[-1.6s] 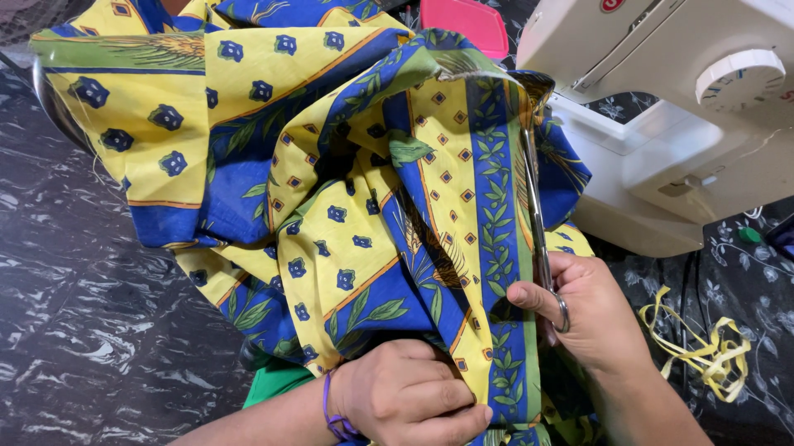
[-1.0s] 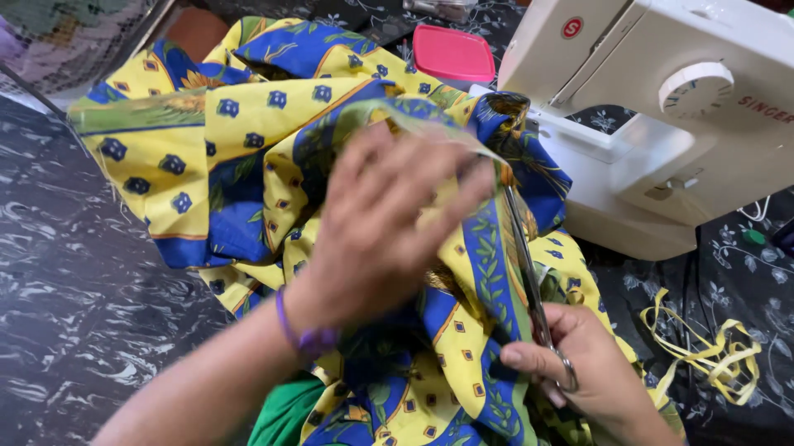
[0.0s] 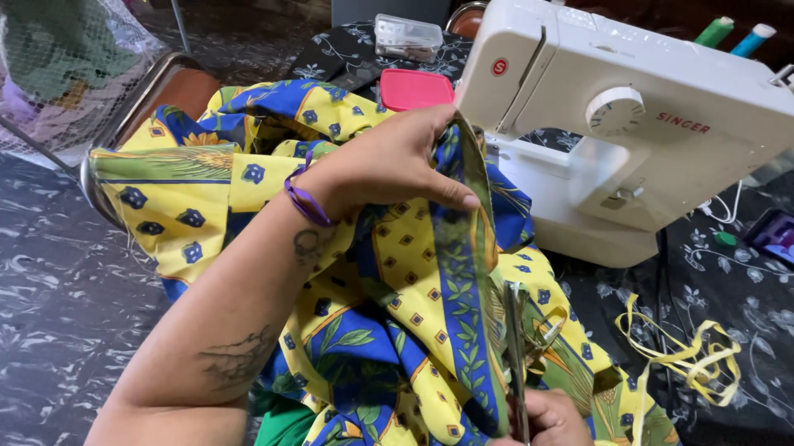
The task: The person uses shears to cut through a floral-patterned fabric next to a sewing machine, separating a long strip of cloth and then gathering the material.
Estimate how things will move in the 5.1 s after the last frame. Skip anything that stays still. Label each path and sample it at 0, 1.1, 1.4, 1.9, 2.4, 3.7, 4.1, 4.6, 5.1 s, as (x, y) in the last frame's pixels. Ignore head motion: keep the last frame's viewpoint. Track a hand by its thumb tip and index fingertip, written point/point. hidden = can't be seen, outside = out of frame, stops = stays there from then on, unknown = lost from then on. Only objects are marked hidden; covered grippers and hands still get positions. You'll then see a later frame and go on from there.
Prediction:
yellow and blue floral fabric: (378, 266) (369, 280) (366, 281) (367, 281) (368, 281) (369, 284) (368, 285) (376, 285) (378, 284)
metal shears: (516, 372) (501, 361) (501, 361) (497, 355) (498, 343) (488, 310) (491, 310) (490, 303) (493, 298)
left hand: (478, 207)/(499, 122) (468, 208)/(476, 138) (470, 206)/(476, 133) (472, 206)/(483, 129) (471, 213)/(483, 130) (470, 235)/(463, 173) (471, 244)/(467, 182) (476, 258)/(460, 195) (474, 257)/(470, 190)
right hand: (481, 443)/(495, 428) (478, 422)/(461, 395) (467, 423)/(482, 405) (460, 412)/(455, 382) (458, 402)/(454, 371) (440, 376)/(445, 346) (450, 381)/(455, 346) (452, 368)/(461, 342) (445, 350)/(466, 351)

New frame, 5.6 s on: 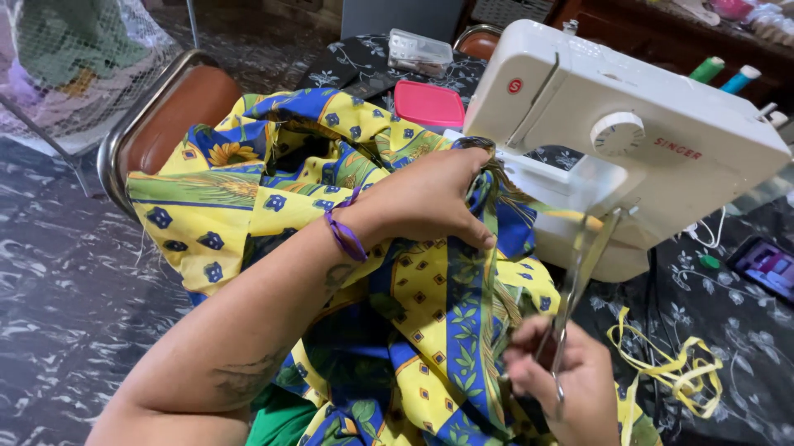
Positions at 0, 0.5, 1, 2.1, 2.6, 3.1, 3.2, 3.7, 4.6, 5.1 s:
yellow and blue floral fabric: (397, 279) (392, 285) (400, 274) (417, 266) (422, 269) (416, 281) (413, 307) (412, 277) (405, 271) (441, 267)
metal shears: (569, 304) (533, 250) (522, 322) (602, 343) (527, 306) (589, 341) (591, 339) (590, 276) (566, 187) (521, 308)
left hand: (489, 244)/(482, 189) (424, 215)/(444, 190) (315, 21)/(313, 34) (420, 135)/(381, 112) outside (532, 197)/(559, 152) (526, 238)/(543, 204) (384, 187)/(361, 135) (369, 225)/(348, 183) (468, 415)/(489, 415)
right hand: (505, 364)/(511, 346) (472, 281)/(510, 278) (468, 413)/(507, 398) (512, 342)/(553, 353) (469, 375)/(500, 361) (515, 368)/(550, 369) (515, 368)/(551, 368) (518, 310)/(538, 314) (505, 216)/(540, 217) unknown

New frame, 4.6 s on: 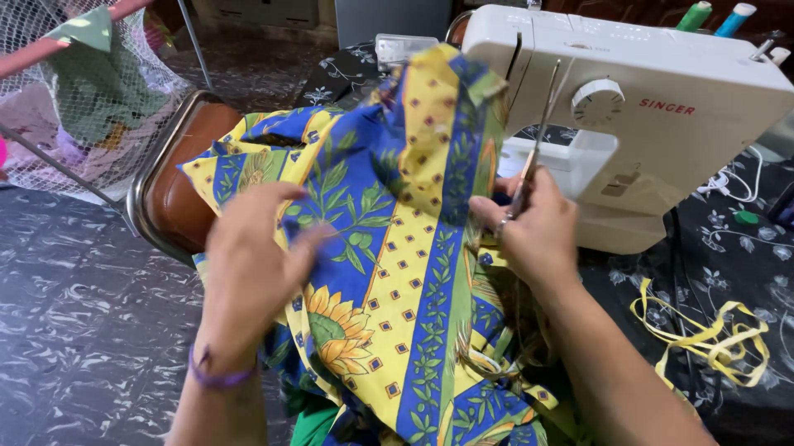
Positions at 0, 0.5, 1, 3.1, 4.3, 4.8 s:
yellow and blue floral fabric: (385, 266) (401, 258) (409, 266) (394, 260) (403, 261) (401, 262)
metal shears: (531, 161) (507, 288) (487, 396) (501, 402) hidden (495, 401)
left hand: (332, 228)/(307, 191) (437, 398)/(462, 396) (452, 434)/(459, 415) outside/(473, 441) outside outside/(477, 438)

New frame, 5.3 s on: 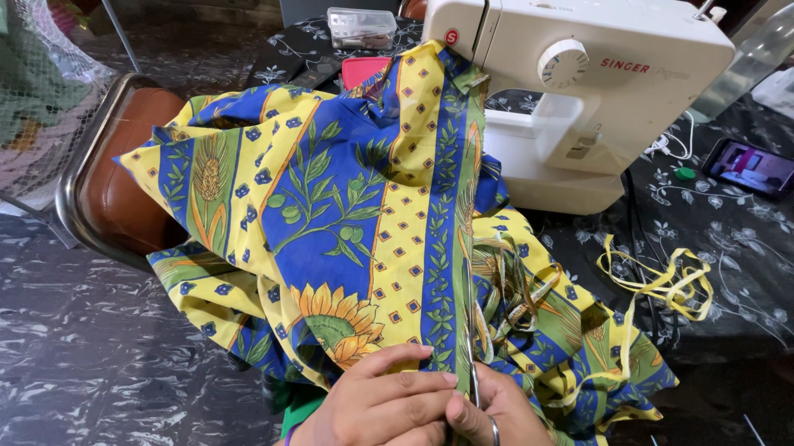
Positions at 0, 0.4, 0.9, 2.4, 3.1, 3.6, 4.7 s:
yellow and blue floral fabric: (366, 235) (367, 236) (366, 235) (371, 244) (367, 242) (365, 243) (384, 258)
metal shears: (473, 357) (473, 357) (474, 352) (477, 318) (479, 297) (480, 285) (678, 318)
left hand: (445, 423)/(451, 424) (440, 423)/(452, 407) (439, 423)/(447, 415) (424, 429)/(431, 425) (413, 432)/(421, 424) (412, 431)/(421, 428) (432, 206)/(403, 121)
right hand: (452, 406)/(417, 365) (448, 410)/(418, 370) (447, 408)/(424, 370) (445, 341)/(421, 333) (464, 323)/(453, 343) (461, 307)/(470, 341) (625, 357)/(637, 368)

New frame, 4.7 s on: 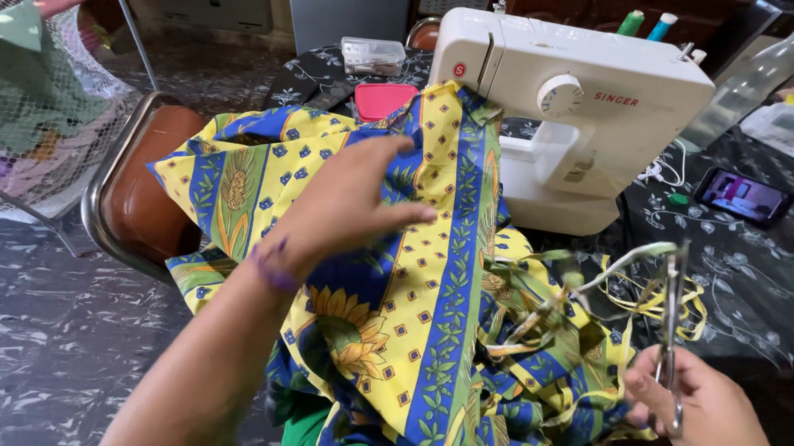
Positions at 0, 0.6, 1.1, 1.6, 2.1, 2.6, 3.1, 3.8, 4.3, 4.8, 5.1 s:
yellow and blue floral fabric: (391, 266) (396, 265) (387, 242) (381, 252) (361, 249) (364, 249) (358, 247) (349, 248) (343, 249) (337, 248) (332, 248)
metal shears: (670, 334) (672, 338) (659, 313) (551, 296) (514, 299) (470, 336) (466, 320) (451, 308) (449, 294) (449, 284) (445, 264)
left hand: (438, 218)/(412, 141) (439, 165)/(418, 133) (419, 79)/(395, 102) (388, 77)/(401, 62) (372, 70)/(354, 91) (378, 67)/(366, 104) (368, 67)/(360, 102) (367, 75)/(357, 101) (361, 73)/(355, 96) (361, 69)/(346, 98) (359, 70)/(342, 104)
right hand: (620, 372)/(632, 383) (654, 401)/(698, 370) (632, 365)/(624, 364) (485, 386)/(500, 349) (458, 360)/(489, 342) (456, 385)/(452, 392) (449, 362)/(443, 374) (420, 359)/(417, 331) (411, 358)/(427, 348) (425, 355)/(431, 335) (423, 344)/(460, 326)

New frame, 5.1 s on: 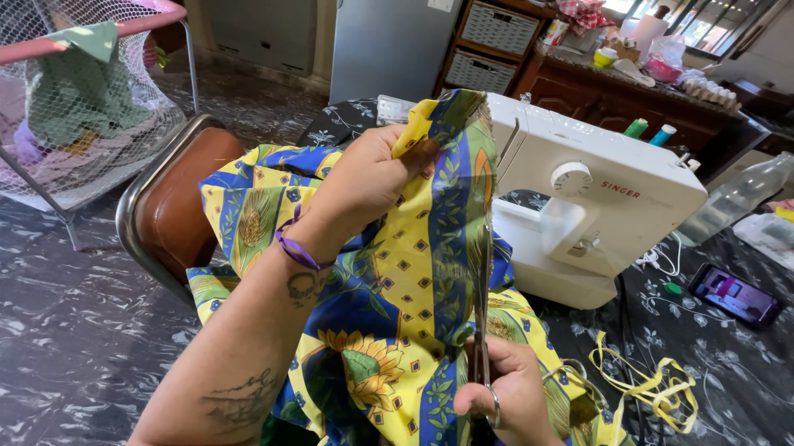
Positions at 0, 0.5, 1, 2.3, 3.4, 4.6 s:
yellow and blue floral fabric: (391, 291) (389, 293) (391, 294) (399, 298) (405, 305) (410, 305)
metal shears: (481, 322) (482, 311) (483, 313) (497, 299) (508, 289) (503, 286)
left hand: (439, 144)/(419, 169) (444, 144)/(422, 166) (448, 144)/(426, 169) (461, 164)/(437, 188) (474, 192)/(441, 213) (461, 162)/(537, 134)
right hand: (458, 398)/(487, 386) (453, 394)/(488, 377) (440, 382)/(480, 386) (447, 369)/(468, 368) (467, 368)/(494, 354) (447, 333)/(490, 359)

